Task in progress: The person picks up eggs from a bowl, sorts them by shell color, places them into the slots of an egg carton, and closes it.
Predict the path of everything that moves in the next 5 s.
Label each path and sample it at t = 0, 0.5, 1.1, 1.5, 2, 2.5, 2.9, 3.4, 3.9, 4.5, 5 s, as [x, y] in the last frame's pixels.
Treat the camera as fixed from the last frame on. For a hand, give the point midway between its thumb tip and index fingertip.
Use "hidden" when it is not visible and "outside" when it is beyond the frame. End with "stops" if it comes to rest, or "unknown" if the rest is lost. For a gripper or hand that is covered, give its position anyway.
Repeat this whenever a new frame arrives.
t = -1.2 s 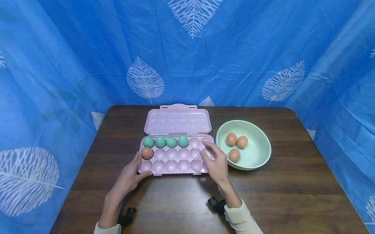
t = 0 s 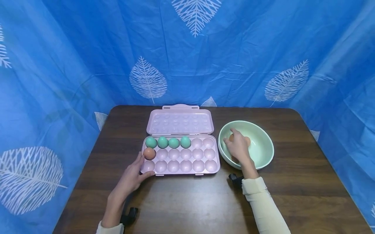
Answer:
brown egg: [232, 138] [231, 141] [230, 140] [228, 132] [203, 135] [170, 151] [162, 154] stops
right hand: [230, 134] [232, 138] [231, 137] [228, 131] [203, 133] [169, 149] [161, 151] [159, 149] [160, 151] [162, 149] [172, 148]

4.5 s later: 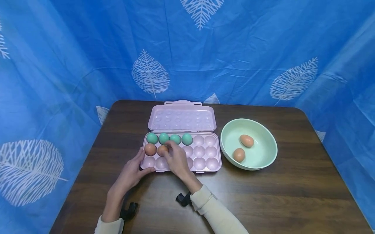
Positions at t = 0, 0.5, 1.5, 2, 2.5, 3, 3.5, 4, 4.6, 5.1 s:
brown egg: [238, 155] [238, 155] [238, 155] [238, 155] [237, 152] [232, 149] [234, 147] [236, 142] [222, 143] [182, 149]
right hand: [165, 146] [174, 146] [224, 143] [243, 146] [237, 147] [233, 147] [235, 145] [236, 141] [222, 143] [182, 148]

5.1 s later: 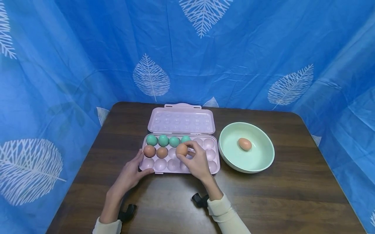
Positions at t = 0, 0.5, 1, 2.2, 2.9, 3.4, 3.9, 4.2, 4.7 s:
brown egg: [182, 151] [175, 150] stops
right hand: [181, 150] [173, 150] [173, 152] [180, 148] [203, 140] [225, 136] [237, 135] [238, 137] [241, 140]

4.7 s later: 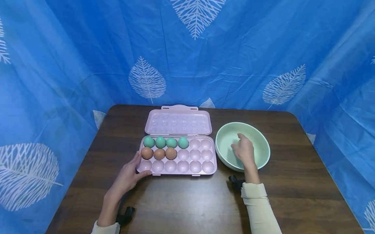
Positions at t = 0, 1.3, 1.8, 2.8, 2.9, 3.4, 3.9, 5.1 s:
brown egg: hidden [232, 139] [227, 137] [187, 149] [185, 149] [182, 151] stops
right hand: [238, 140] [233, 137] [227, 136] [186, 148] [184, 149] [181, 152] [180, 150] [205, 109]

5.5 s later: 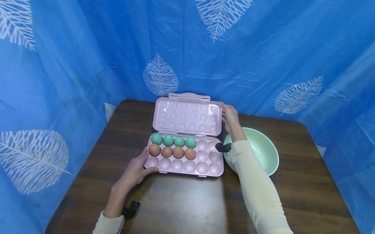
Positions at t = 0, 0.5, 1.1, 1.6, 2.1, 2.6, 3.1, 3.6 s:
pink egg carton lid: [187, 116] [187, 123] [184, 147] [185, 150] [185, 150] [186, 150] [186, 149] hidden
left hand: [155, 160] [154, 159] [150, 157] [163, 163] [165, 163] [165, 163] [165, 158] unknown
right hand: [223, 104] [218, 122] [212, 159] [206, 165] [206, 165] [209, 161] [209, 161] unknown

